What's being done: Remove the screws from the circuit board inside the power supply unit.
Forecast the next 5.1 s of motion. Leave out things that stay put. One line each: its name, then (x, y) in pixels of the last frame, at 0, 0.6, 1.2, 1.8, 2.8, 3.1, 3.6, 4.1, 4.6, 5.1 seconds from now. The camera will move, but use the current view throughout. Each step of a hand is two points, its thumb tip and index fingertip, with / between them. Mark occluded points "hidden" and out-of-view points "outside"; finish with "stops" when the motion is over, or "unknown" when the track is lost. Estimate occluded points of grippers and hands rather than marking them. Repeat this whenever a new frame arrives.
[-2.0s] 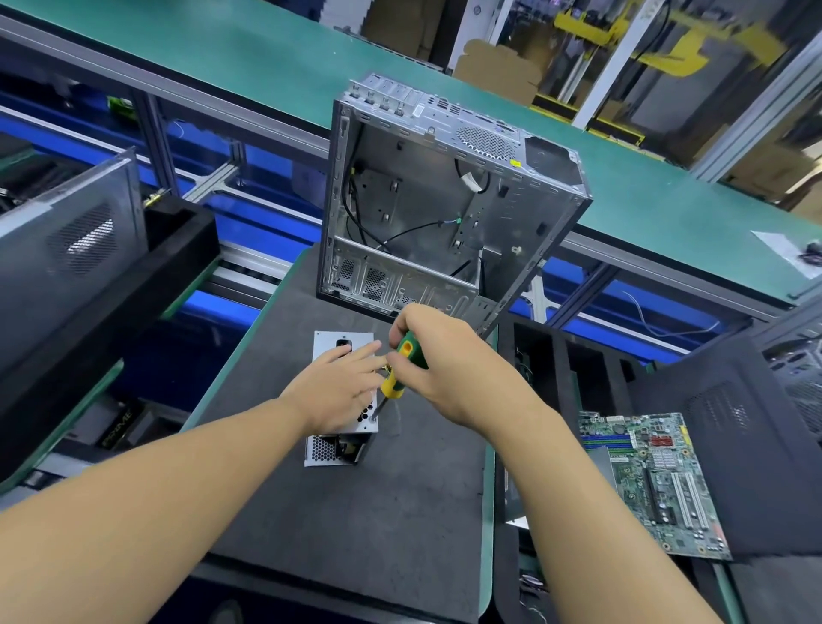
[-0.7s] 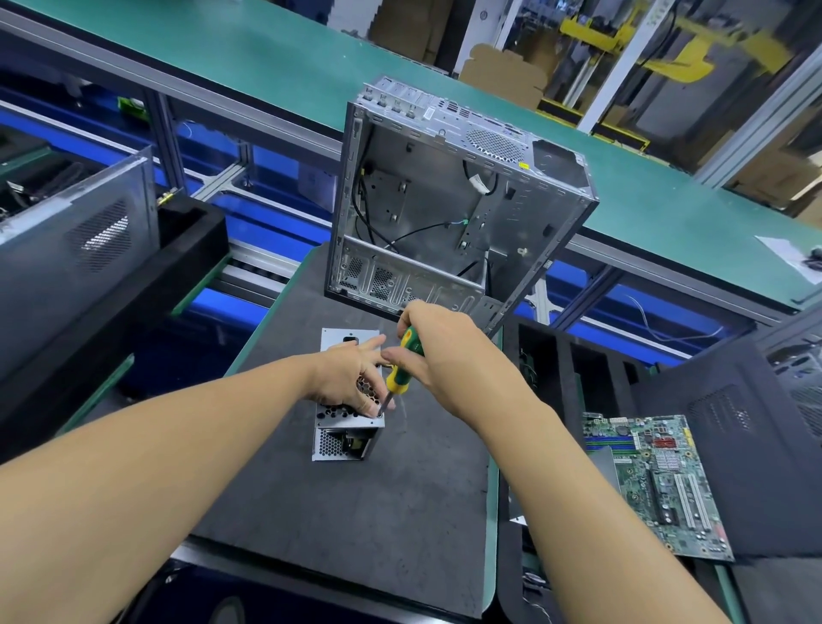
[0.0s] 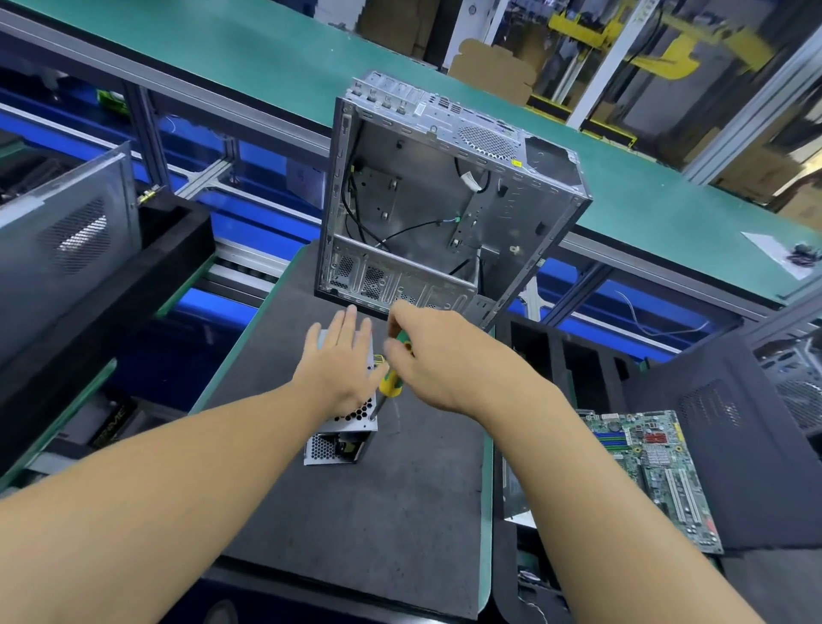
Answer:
green and yellow screwdriver: (393, 382) (396, 378) (404, 381) (428, 380) (414, 381) (420, 376) (392, 384) (393, 377) (387, 376) (384, 357)
perforated metal power supply unit: (343, 409) (344, 415) (355, 415) (364, 414) (361, 413) (355, 413) (343, 412) stops
left hand: (378, 367)/(365, 325) (376, 358)/(362, 344) (388, 364)/(373, 345) (397, 357)/(381, 347) (387, 366)/(379, 351) (389, 356)/(376, 341) (369, 364)/(364, 340) (371, 360)/(364, 339) (370, 365)/(363, 339) (369, 367)/(366, 344)
right hand: (381, 337)/(399, 344) (374, 324)/(424, 344) (400, 337)/(411, 355) (434, 356)/(429, 340) (414, 352)/(410, 336) (422, 332)/(431, 331) (388, 336)/(392, 331) (392, 338)/(397, 337) (389, 334)/(389, 324) (380, 355)/(372, 337)

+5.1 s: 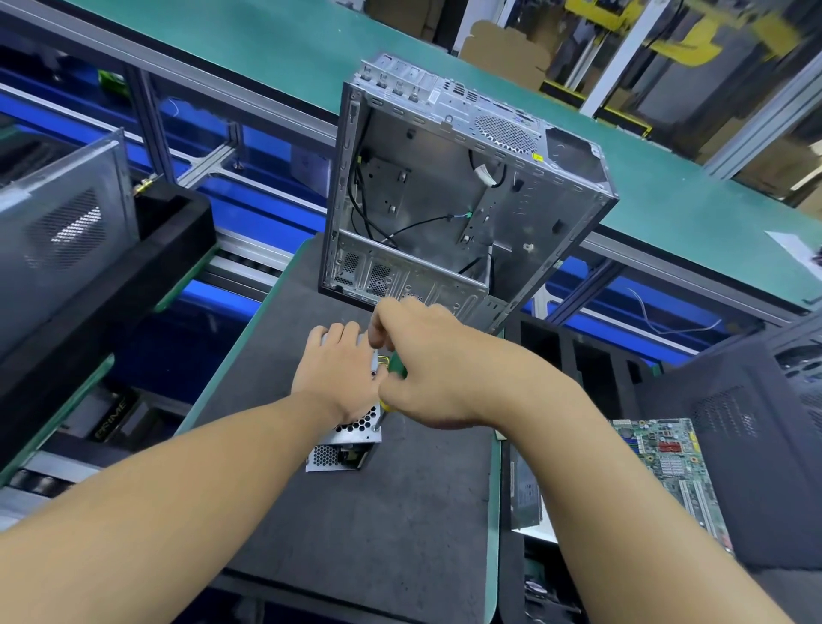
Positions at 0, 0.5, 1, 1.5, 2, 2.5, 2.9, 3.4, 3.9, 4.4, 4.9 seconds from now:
green and yellow screwdriver: (393, 373) (392, 380) (393, 391) (392, 394) (392, 397) (395, 393) (399, 394) (405, 397) (412, 402) (410, 411) (407, 409)
perforated metal power supply unit: (344, 419) (344, 419) (345, 419) (343, 419) (345, 419) (344, 419) (348, 416) (351, 404) stops
left hand: (375, 372)/(371, 348) (369, 372)/(369, 347) (372, 371)/(370, 344) (374, 372)/(371, 341) (373, 371)/(370, 343) (374, 369)/(369, 343) (373, 360)/(379, 316) (366, 425)/(378, 434) (376, 430)/(377, 427) (369, 441)/(400, 395) (359, 438)/(398, 396)
right hand: (388, 371)/(380, 351) (389, 366)/(384, 344) (391, 356)/(394, 339) (385, 356)/(396, 338) (383, 348)/(399, 343) (380, 346)/(406, 341) (402, 355)/(401, 335) (409, 363)/(402, 336) (425, 353)/(421, 342) (415, 339)/(419, 331) (415, 360)/(409, 339)

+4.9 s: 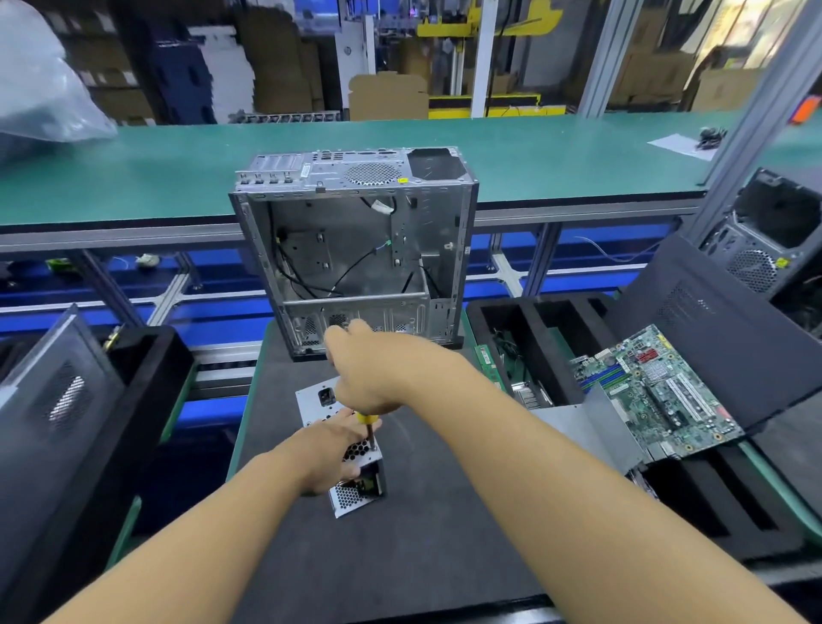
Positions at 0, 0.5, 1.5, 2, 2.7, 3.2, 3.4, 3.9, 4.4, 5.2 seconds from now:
green and yellow screwdriver: (367, 417) (371, 421) (366, 422) (371, 415) (365, 421) (376, 419) (369, 418) (363, 420) (386, 382) (716, 448)
perforated metal power supply unit: (342, 444) (341, 445) (343, 445) (342, 442) (341, 441) (342, 445) (341, 445) (340, 444) (345, 441) (362, 430)
left hand: (359, 464)/(381, 415) (359, 463)/(377, 421) (358, 465)/(356, 430) (365, 455)/(372, 441) (361, 451)/(372, 442) (358, 453)/(372, 442) (361, 452)/(371, 442) (368, 444)/(358, 436) (377, 422)/(373, 424) (576, 519)/(581, 513)
right hand: (356, 376)/(347, 362) (343, 389)/(348, 369) (337, 387)/(351, 366) (348, 363)/(354, 356) (335, 391)/(342, 361) (348, 364)/(361, 358) (363, 381)/(351, 363) (350, 390)/(346, 369) (379, 346)/(372, 340) (729, 409)/(719, 402)

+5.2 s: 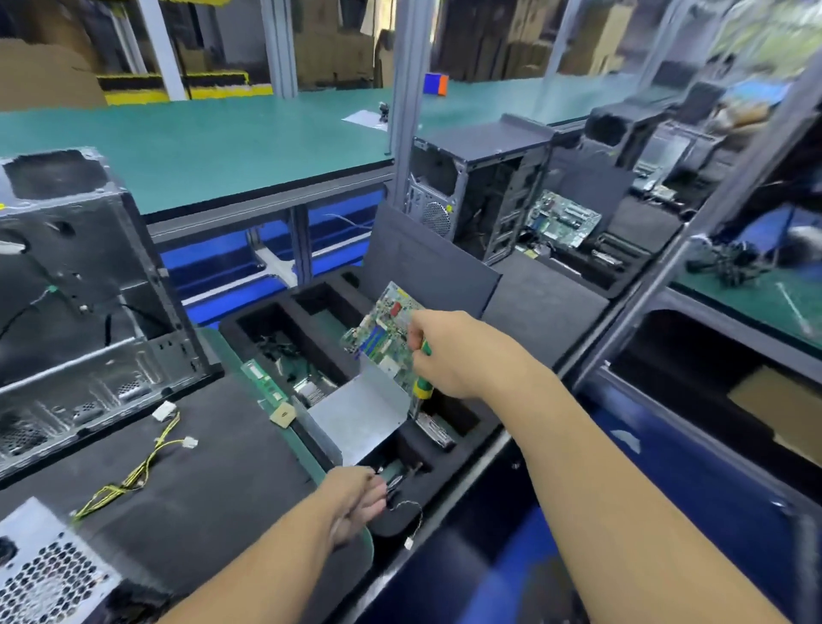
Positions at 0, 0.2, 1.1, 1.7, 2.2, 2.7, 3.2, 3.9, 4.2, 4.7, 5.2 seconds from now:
green and yellow screwdriver: (423, 383) (411, 383) (72, 491) (107, 461) (93, 488) (110, 482) (115, 475) (79, 528) (76, 519) (68, 527) (59, 525)
perforated metal power supply unit: (54, 575) (54, 575) (21, 614) (47, 586) (41, 589) (41, 590) (39, 590) (49, 588) stops
left hand: (372, 485)/(370, 480) (345, 465)/(358, 470) (25, 594)/(117, 520) (149, 550)/(73, 476) (133, 534)/(99, 481) (132, 535)/(98, 480) (123, 523)/(97, 476) (134, 565)/(95, 494) (129, 560)/(97, 482) (128, 558)/(96, 485) (130, 557)/(72, 485)
right hand: (421, 349)/(414, 345) (408, 346)/(402, 344) (29, 457)/(22, 449) (74, 428)/(80, 425) (61, 453)/(74, 448) (88, 444)/(100, 440) (93, 436)/(109, 432) (5, 490)/(74, 471) (48, 509)/(52, 483) (19, 503)/(31, 474) (40, 509)/(35, 488)

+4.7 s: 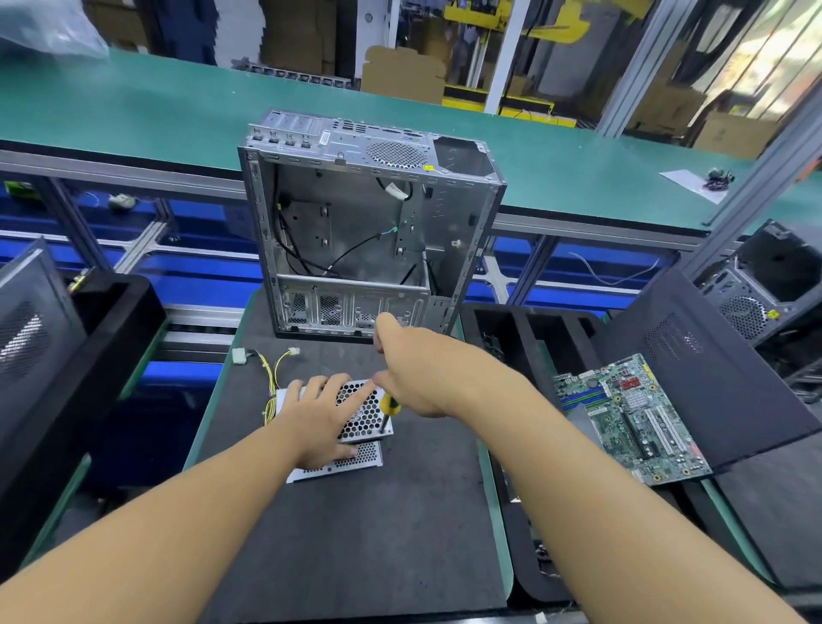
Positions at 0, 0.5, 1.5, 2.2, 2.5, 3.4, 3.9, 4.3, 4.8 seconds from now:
green and yellow screwdriver: (389, 404) (386, 399) (387, 393) (393, 402) (381, 401) (381, 392) stops
left hand: (360, 442)/(368, 378) (361, 443)/(358, 369) (360, 442)/(355, 368) (359, 440)/(357, 367) (360, 446)/(354, 373) (363, 450)/(354, 387) (364, 448)/(355, 385) (365, 450)/(358, 382) (366, 441)/(359, 374)
right hand: (376, 369)/(389, 355) (384, 381)/(385, 365) (393, 380)/(383, 367) (367, 366)/(390, 353) (379, 371)/(378, 355) (389, 359)/(390, 350) (378, 366)/(381, 356) (375, 364)/(388, 358) (373, 384)/(375, 354)

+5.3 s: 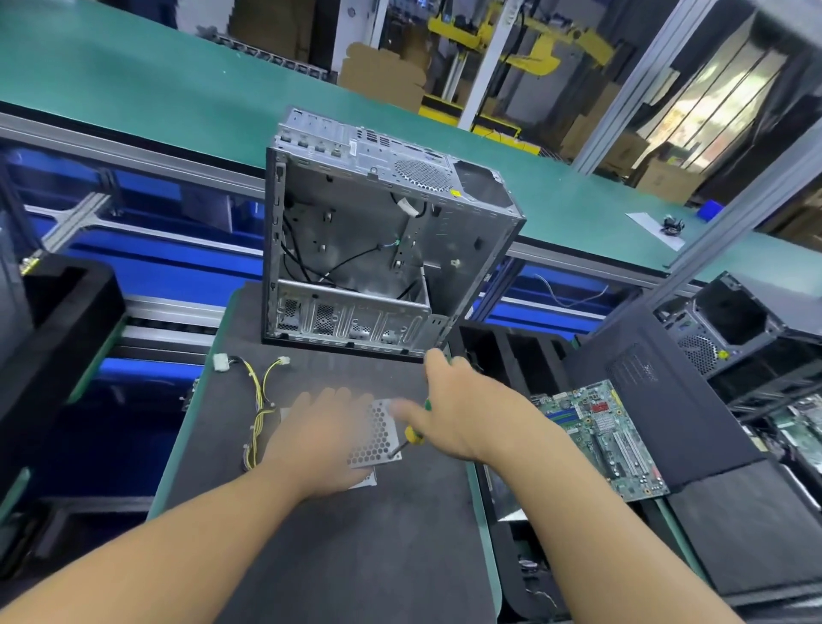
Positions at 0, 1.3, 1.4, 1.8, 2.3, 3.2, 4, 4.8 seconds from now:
green and yellow screwdriver: (414, 432) (415, 425) (414, 427) (417, 431) (413, 422) (408, 431) (416, 428) (431, 416)
left hand: (372, 467)/(361, 399) (376, 466)/(363, 397) (375, 465)/(363, 394) (374, 467)/(362, 396) (374, 466)/(365, 392) (375, 464)/(364, 395) (376, 465)/(367, 389) (400, 457)/(391, 451)
right hand: (396, 398)/(429, 386) (406, 382)/(433, 389) (420, 395)/(422, 390) (426, 404)/(423, 392) (420, 414)/(412, 397) (403, 403)/(420, 393) (416, 401)/(427, 392) (452, 395)/(428, 378)

